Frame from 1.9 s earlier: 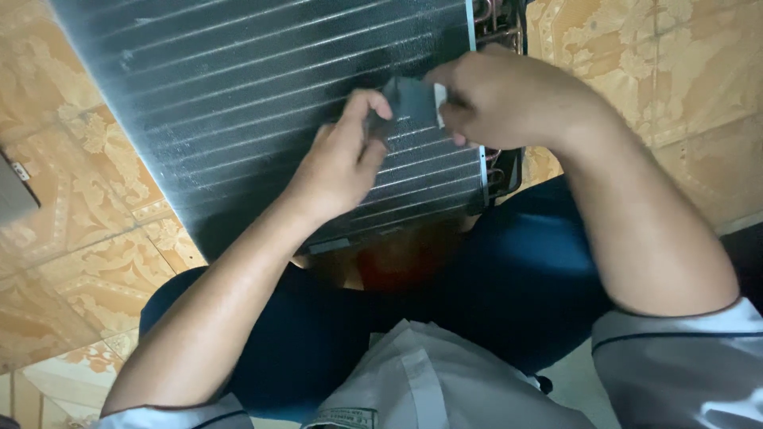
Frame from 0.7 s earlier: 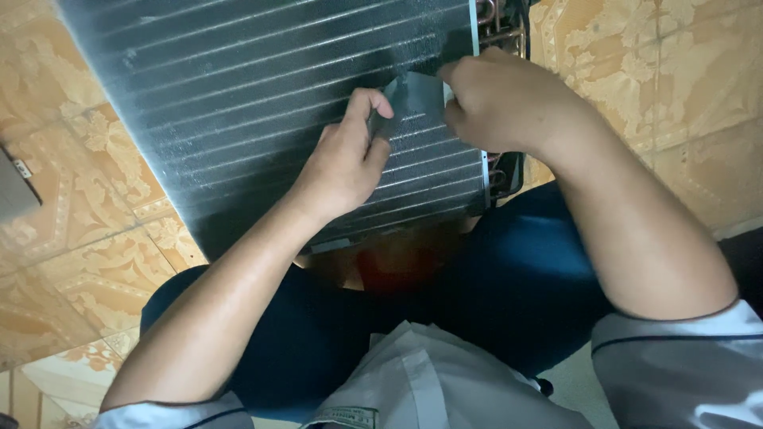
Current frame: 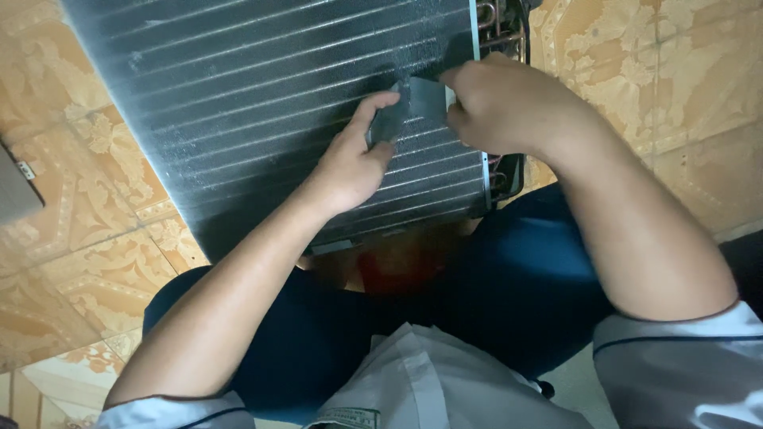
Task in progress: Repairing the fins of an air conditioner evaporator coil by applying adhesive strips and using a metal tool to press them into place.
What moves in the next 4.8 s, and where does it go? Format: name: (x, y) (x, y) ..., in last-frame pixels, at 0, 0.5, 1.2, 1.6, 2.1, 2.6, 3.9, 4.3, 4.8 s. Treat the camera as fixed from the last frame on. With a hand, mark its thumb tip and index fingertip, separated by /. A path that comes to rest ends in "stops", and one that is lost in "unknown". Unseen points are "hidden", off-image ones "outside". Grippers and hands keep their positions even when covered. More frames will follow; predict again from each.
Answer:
narrow gray metal blade: (385, 119) (389, 118) (383, 108) (387, 109) (392, 116) (392, 116) (398, 122) (397, 129) (393, 124)
wide gray metal blade with white label: (439, 102) (438, 103) (441, 96) (446, 97) (445, 100) (445, 100) (449, 108) (442, 116) (432, 121)
left hand: (385, 148)/(397, 96) (390, 146)/(399, 88) (389, 139)/(396, 81) (386, 141)/(383, 90) (391, 146)/(406, 89) (392, 138)/(407, 88) (398, 154)/(411, 109) (403, 164)/(412, 119) (392, 165)/(406, 121)
right hand: (470, 116)/(454, 109) (464, 117)/(456, 99) (469, 111)/(449, 103) (478, 115)/(459, 97) (473, 112)/(469, 110) (469, 113)/(472, 112) (470, 125)/(457, 105) (464, 121)/(443, 116) (448, 137)/(431, 125)

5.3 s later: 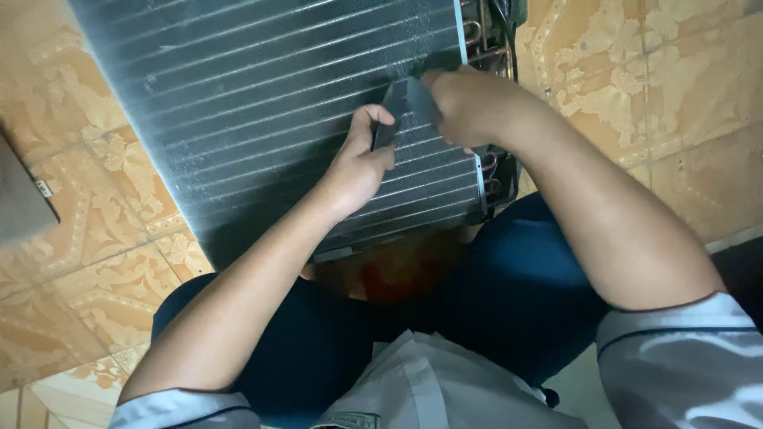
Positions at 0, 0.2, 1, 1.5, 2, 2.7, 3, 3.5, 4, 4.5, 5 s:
narrow gray metal blade: (386, 120) (389, 122) (383, 120) (389, 119) (393, 124) (368, 124) (369, 115) (388, 139) (390, 131) (385, 133) (382, 136)
wide gray metal blade with white label: (432, 107) (430, 110) (427, 113) (428, 106) (420, 113) (454, 81) (464, 69) (455, 103) (436, 112) (422, 113) (414, 130)
left hand: (384, 155)/(391, 120) (388, 157)/(394, 123) (381, 143)/(391, 120) (384, 144)/(397, 123) (391, 152)/(400, 124) (365, 146)/(380, 108) (365, 139)/(377, 111) (376, 167)/(397, 151) (381, 155)/(399, 145) (379, 151)/(397, 147) (368, 167)/(389, 158)
right hand: (456, 123)/(436, 109) (456, 124)/(438, 111) (446, 123)/(444, 117) (445, 120)/(440, 109) (436, 122)/(433, 123) (474, 87)/(452, 67) (488, 76)/(463, 51) (463, 98)/(462, 89) (447, 113)/(455, 109) (447, 116)/(451, 120) (433, 151)/(436, 151)

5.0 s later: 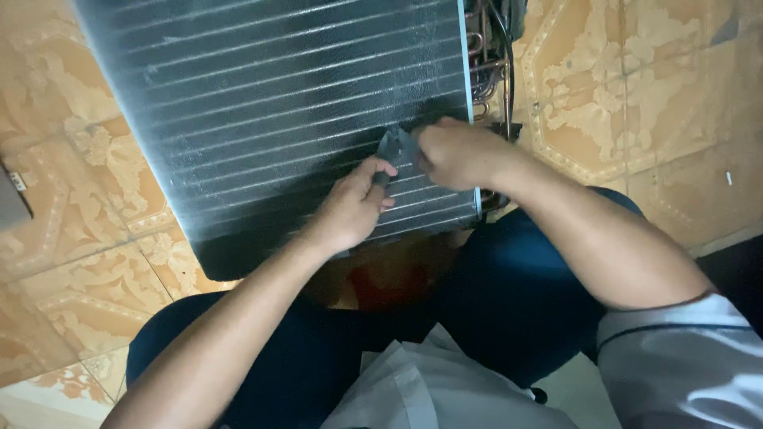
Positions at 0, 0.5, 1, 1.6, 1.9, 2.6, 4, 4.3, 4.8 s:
narrow gray metal blade: (386, 156) (375, 150) (369, 130) (374, 130) (386, 145) (383, 144) (384, 145) (357, 118) (343, 106)
wide gray metal blade with white label: (416, 150) (439, 137) (460, 100) (446, 100) (440, 124) (435, 127) (428, 137) (437, 95) (447, 60)
left hand: (372, 186)/(392, 176) (357, 163)/(379, 147) (360, 159)/(373, 129) (367, 169)/(377, 133) (374, 176)/(385, 140) (375, 177)/(384, 140) (375, 177)/(387, 139) (349, 159)/(358, 107) (346, 156)/(354, 105)
right hand: (434, 172)/(436, 171) (446, 130)/(446, 137) (475, 104)/(468, 95) (460, 112)/(461, 85) (454, 137)/(446, 124) (453, 145)/(454, 138) (440, 152)/(439, 146) (450, 111)/(446, 85) (458, 71)/(453, 61)

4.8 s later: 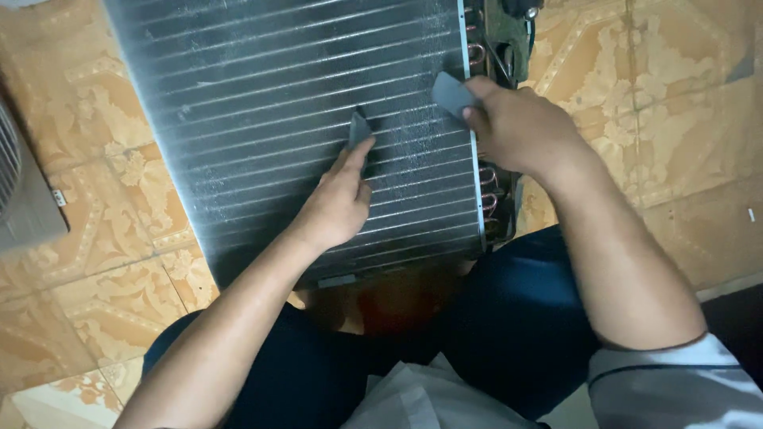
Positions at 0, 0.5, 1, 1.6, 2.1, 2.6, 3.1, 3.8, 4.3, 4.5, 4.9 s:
narrow gray metal blade: (359, 142) (382, 150) (381, 151) (388, 152) (395, 166) (396, 168) (395, 163) (392, 178) stops
wide gray metal blade with white label: (461, 101) (455, 112) (465, 117) (453, 124) (448, 142) (441, 146) (442, 145) (436, 159) (432, 157) (432, 158) (443, 158)
left hand: (360, 189)/(369, 140) (370, 197)/(385, 151) (378, 201)/(380, 146) (381, 199)/(371, 129) (384, 203)/(384, 145) (385, 204)/(388, 151) (389, 204)/(388, 150) (380, 211)/(381, 157) stops
right hand: (472, 113)/(467, 102) (477, 143)/(479, 110) (491, 139)/(474, 107) (469, 141)/(456, 107) (471, 154)/(449, 130) (459, 163)/(448, 142) (462, 164)/(459, 163) (462, 181)/(453, 168) (462, 174)/(452, 166) (465, 172)/(451, 163) (471, 175)/(457, 161)

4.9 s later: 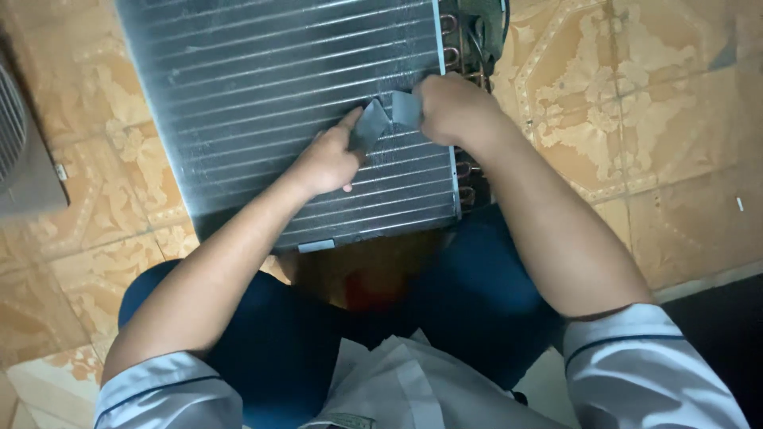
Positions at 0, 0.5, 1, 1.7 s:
wide gray metal blade with white label: (414, 111) (417, 106) (410, 110) (398, 112)
right hand: (439, 125)/(427, 116) (435, 122)/(425, 103) (431, 122)/(428, 116) (420, 132)/(420, 130)

